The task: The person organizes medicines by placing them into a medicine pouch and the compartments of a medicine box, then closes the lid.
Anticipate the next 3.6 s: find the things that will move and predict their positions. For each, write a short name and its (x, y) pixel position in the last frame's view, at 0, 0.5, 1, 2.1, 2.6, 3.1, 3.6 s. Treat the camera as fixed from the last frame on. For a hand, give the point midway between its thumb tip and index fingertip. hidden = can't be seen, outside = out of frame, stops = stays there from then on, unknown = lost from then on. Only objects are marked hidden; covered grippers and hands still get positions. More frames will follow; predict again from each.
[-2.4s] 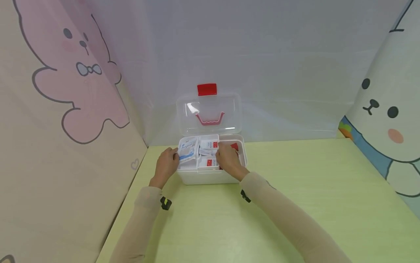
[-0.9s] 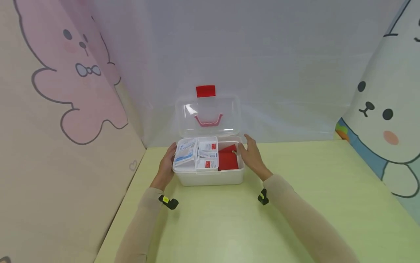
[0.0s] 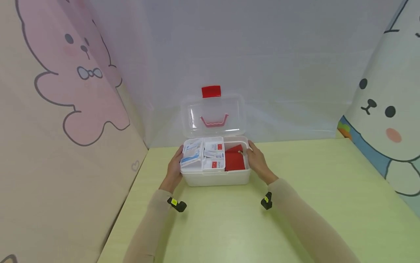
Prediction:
white first aid box with clear lid and red handle: (215, 161) (228, 163) (241, 164) (247, 165) stops
left hand: (181, 149) (193, 149) (204, 150) (204, 133) (206, 121) (211, 118) (209, 115)
right hand: (248, 144) (261, 145) (275, 147) (283, 131) (278, 118) (272, 119) (275, 115)

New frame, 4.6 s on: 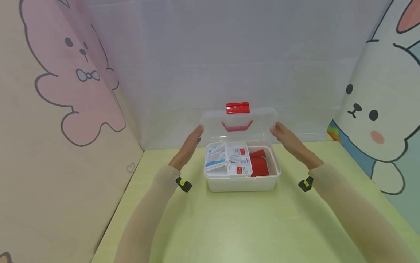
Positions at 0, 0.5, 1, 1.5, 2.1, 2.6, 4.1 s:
left hand: (202, 126) (201, 139) (205, 149) (207, 157) (209, 164) (209, 166) (210, 169)
right hand: (272, 124) (275, 139) (275, 149) (270, 157) (271, 162) stops

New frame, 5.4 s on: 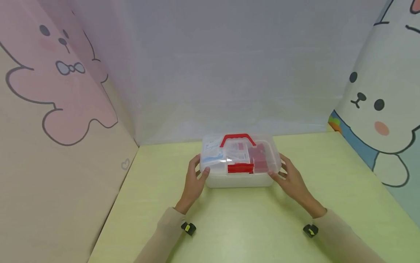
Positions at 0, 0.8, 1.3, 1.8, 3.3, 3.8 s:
right hand: (272, 163) (273, 161) (260, 157) (246, 160) (256, 162) (265, 159)

